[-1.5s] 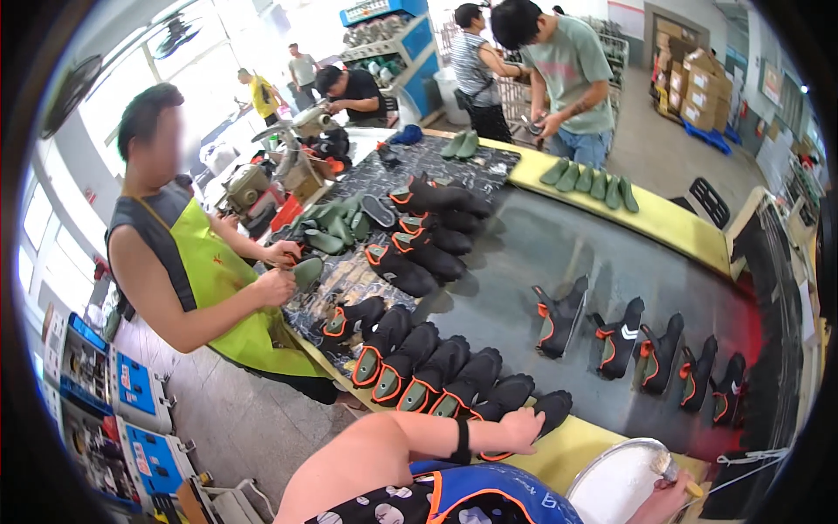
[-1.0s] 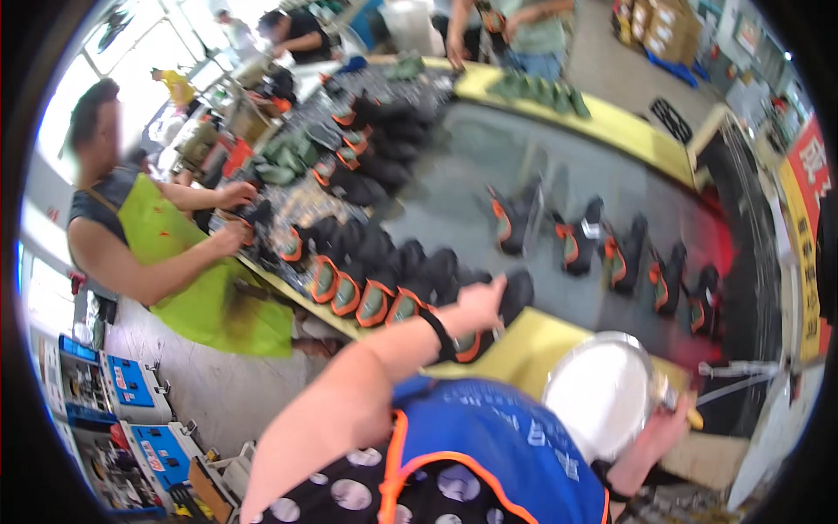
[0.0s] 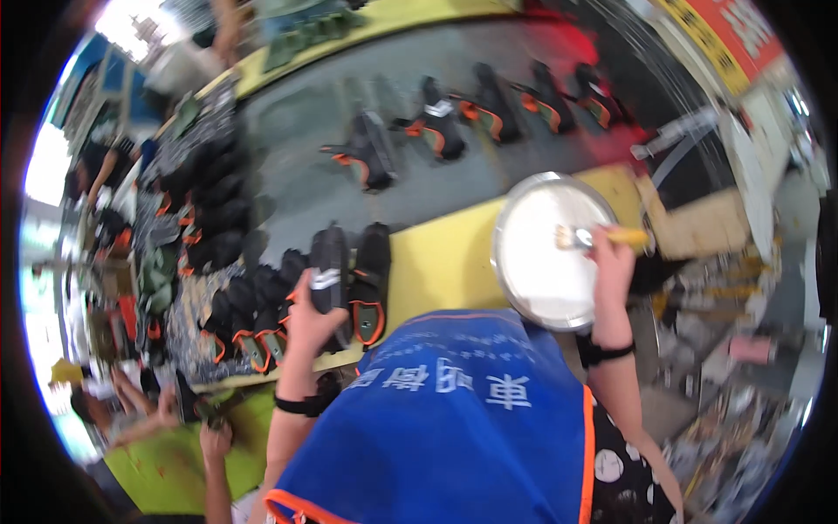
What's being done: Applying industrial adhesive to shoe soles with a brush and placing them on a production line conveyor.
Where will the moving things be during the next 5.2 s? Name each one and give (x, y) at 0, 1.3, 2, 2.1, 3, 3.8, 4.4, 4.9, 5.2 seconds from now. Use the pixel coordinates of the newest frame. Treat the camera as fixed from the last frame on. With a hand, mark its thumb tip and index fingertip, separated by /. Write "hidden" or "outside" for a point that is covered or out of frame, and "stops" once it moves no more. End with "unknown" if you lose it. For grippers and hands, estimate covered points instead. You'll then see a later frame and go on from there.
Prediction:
yellow-handled glue brush: (598, 238) (597, 248) (579, 250) (584, 249) (597, 199) (583, 225) (549, 251) (595, 205) (584, 205)
black shoe with white chevrons: (329, 282) (487, 284) (465, 274) (464, 275) (472, 265) (461, 268) (468, 248) (473, 260) (462, 253)
left hand: (342, 311)/(310, 267) (460, 306)/(480, 261) (428, 308)/(454, 253) (428, 308)/(454, 252) (434, 300)/(455, 242) (417, 306)/(446, 245) (437, 296)/(451, 224) (425, 298)/(457, 237) (413, 289)/(443, 228)
right hand: (598, 228)/(595, 231) (590, 252)/(594, 248) (572, 237)/(579, 248) (577, 236)/(584, 250) (587, 187)/(594, 193) (574, 213)/(576, 225) (538, 238)/(546, 251) (583, 193)/(587, 205) (573, 188)/(578, 202)

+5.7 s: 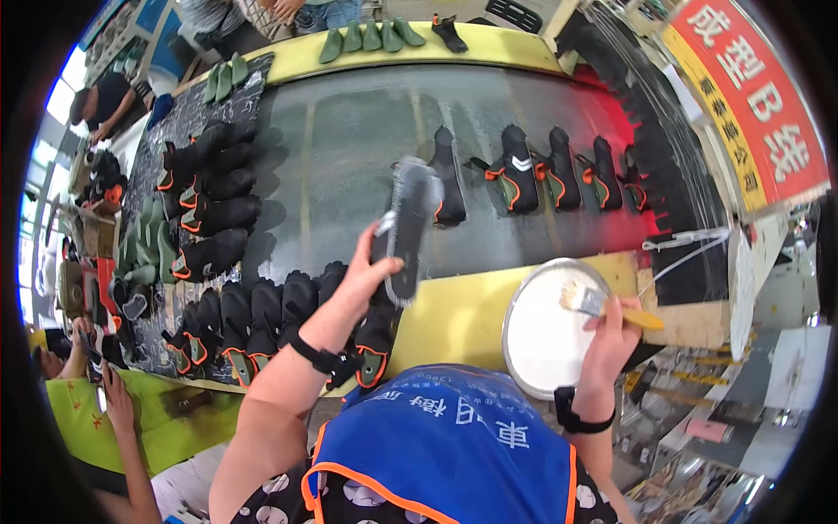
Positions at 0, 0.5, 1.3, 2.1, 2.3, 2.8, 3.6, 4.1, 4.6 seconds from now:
yellow-handled glue brush: (608, 308) (620, 325) (606, 326) (603, 348) (593, 340) (594, 375) (610, 342) (596, 359) (604, 346)
black shoe with white chevrons: (407, 229) (384, 184) (411, 189) stops
black shoe with orange trim: (377, 338) (377, 338) (417, 319) (438, 320) (488, 341) (516, 360) (518, 358) (527, 347) (511, 370)
left hand: (397, 265)/(383, 224) (405, 209)/(365, 181) (417, 346)/(398, 310) (426, 338)/(432, 311) (478, 358)/(487, 321) (516, 373)/(514, 347) (505, 373)/(512, 334) (513, 366)/(521, 315) (501, 355)/(501, 366)
right hand: (615, 298)/(613, 304) (619, 314)/(618, 324) (611, 316)/(610, 323) (595, 342)/(598, 341) (587, 335)/(591, 334) (587, 374)/(594, 368) (605, 337)/(605, 341) (595, 352)/(596, 359) (589, 347)/(597, 344)

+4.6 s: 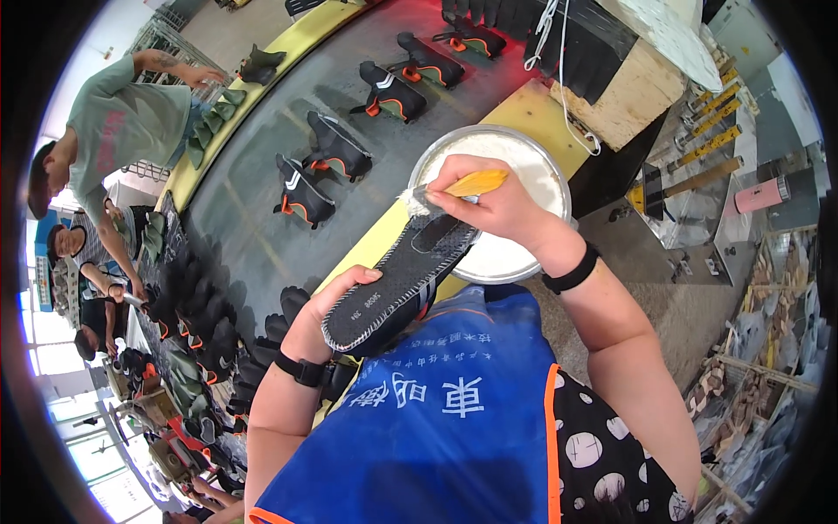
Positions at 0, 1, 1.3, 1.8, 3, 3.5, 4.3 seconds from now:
yellow-handled glue brush: (458, 190) (482, 191) (463, 202) (420, 138) (398, 116) (401, 151) (503, 208)
black shoe with orange trim: (399, 279) (398, 258) (393, 247) (366, 258) (296, 205) stops
black shoe with white chevrons: (216, 348) (216, 348) (216, 348) (216, 348) (202, 354) (219, 341) (354, 288)
left hand: (371, 273)/(404, 281) (376, 284)/(391, 240) (372, 278)/(372, 228) (338, 290)/(340, 239) (234, 351)/(215, 352) (237, 358)/(214, 345) (368, 299)/(330, 290)
right hand: (438, 204)/(443, 194) (462, 188)/(476, 193) (443, 199)/(458, 208) (408, 137)/(419, 144) (390, 102)/(399, 112) (391, 136)/(397, 149) (489, 209)/(497, 205)

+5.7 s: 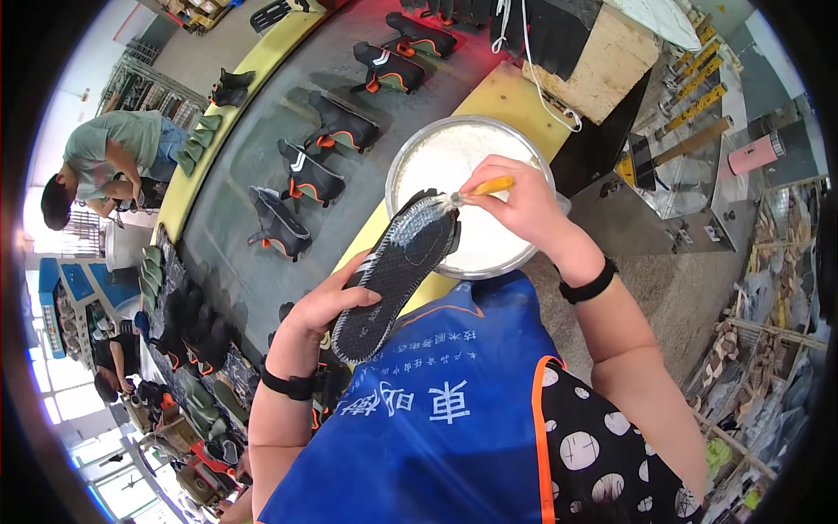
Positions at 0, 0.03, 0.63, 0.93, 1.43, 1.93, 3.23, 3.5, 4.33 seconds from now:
yellow-handled glue brush: (475, 193) (479, 189) (459, 226) (467, 184) (400, 204) (455, 172) (375, 242) (362, 210) (408, 166)
black shoe with white chevrons: (395, 275) (395, 275) (390, 258) (384, 256) (369, 295) (366, 296) (326, 279) (325, 283) (263, 255)
left hand: (376, 296)/(387, 257) (375, 297)/(386, 257) (379, 280)/(383, 238) (379, 287)/(366, 229) (348, 288)/(376, 285) (341, 302)/(371, 295) (327, 308)/(323, 256) (325, 314)/(322, 260) (273, 256)/(260, 261)
right hand: (460, 206)/(460, 195) (461, 204)/(463, 194) (439, 220)/(455, 228) (453, 176)/(470, 185) (382, 217)/(394, 209) (435, 187)/(437, 181) (358, 239)/(376, 245) (345, 211)/(359, 212) (402, 159)/(408, 163)

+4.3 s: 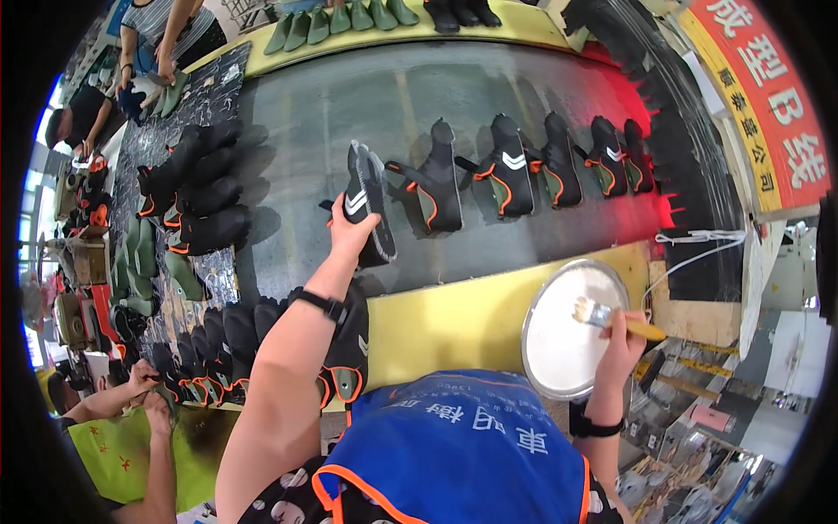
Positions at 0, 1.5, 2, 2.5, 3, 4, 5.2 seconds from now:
yellow-handled glue brush: (617, 321) (615, 340) (582, 354) (614, 356) (619, 351) (634, 370) (639, 361)
black shoe with white chevrons: (367, 203) (417, 186) stops
black shoe with orange trim: (212, 231) (272, 233) (452, 321) (455, 320) (548, 384) (556, 404) (563, 384)
left hand: (377, 215)/(344, 195) (267, 256)/(248, 240) (443, 324)/(437, 317) (453, 330)/(436, 292) (525, 393)/(525, 347) (535, 407)/(530, 377) (529, 398)/(548, 330)
right hand: (618, 312)/(618, 318) (623, 334)/(621, 333) (578, 351)/(583, 351) (608, 353)/(608, 351) (614, 349)/(617, 345) (627, 366)/(630, 364) (639, 357)/(637, 363)

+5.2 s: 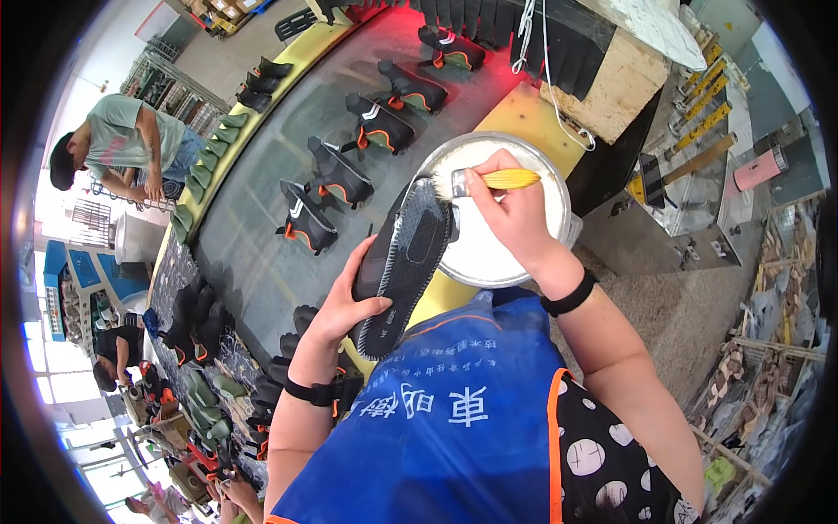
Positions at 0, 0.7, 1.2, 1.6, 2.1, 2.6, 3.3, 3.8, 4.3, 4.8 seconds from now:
yellow-handled glue brush: (484, 182) (471, 226) (483, 161) (470, 238) (395, 236) (541, 163) (478, 154) (464, 185) (484, 222) (496, 205)
black shoe with orange trim: (405, 267) (404, 250) (412, 257) (400, 257) (386, 263) (287, 264) (291, 237) stops
black shoe with white chevrons: (305, 321) (305, 321) (305, 321) (305, 321) (305, 321) (305, 321) (305, 321) (339, 328) (363, 319) (367, 309)
left hand: (387, 301)/(378, 237) (393, 287)/(379, 232) (398, 297)/(386, 232) (386, 293)/(377, 240) (379, 295)/(366, 248) (287, 257)/(274, 270) (281, 299)/(271, 301) (375, 338)/(347, 323) (389, 338)/(343, 311) (357, 324)/(371, 307)
right hand: (473, 179)/(487, 185) (454, 221)/(470, 228) (465, 156)/(480, 163) (452, 230)/(468, 235) (380, 234)/(395, 236) (545, 151)/(537, 151) (479, 144)/(469, 147) (458, 172)/(456, 174) (476, 227)/(486, 217) (484, 209)/(491, 205)

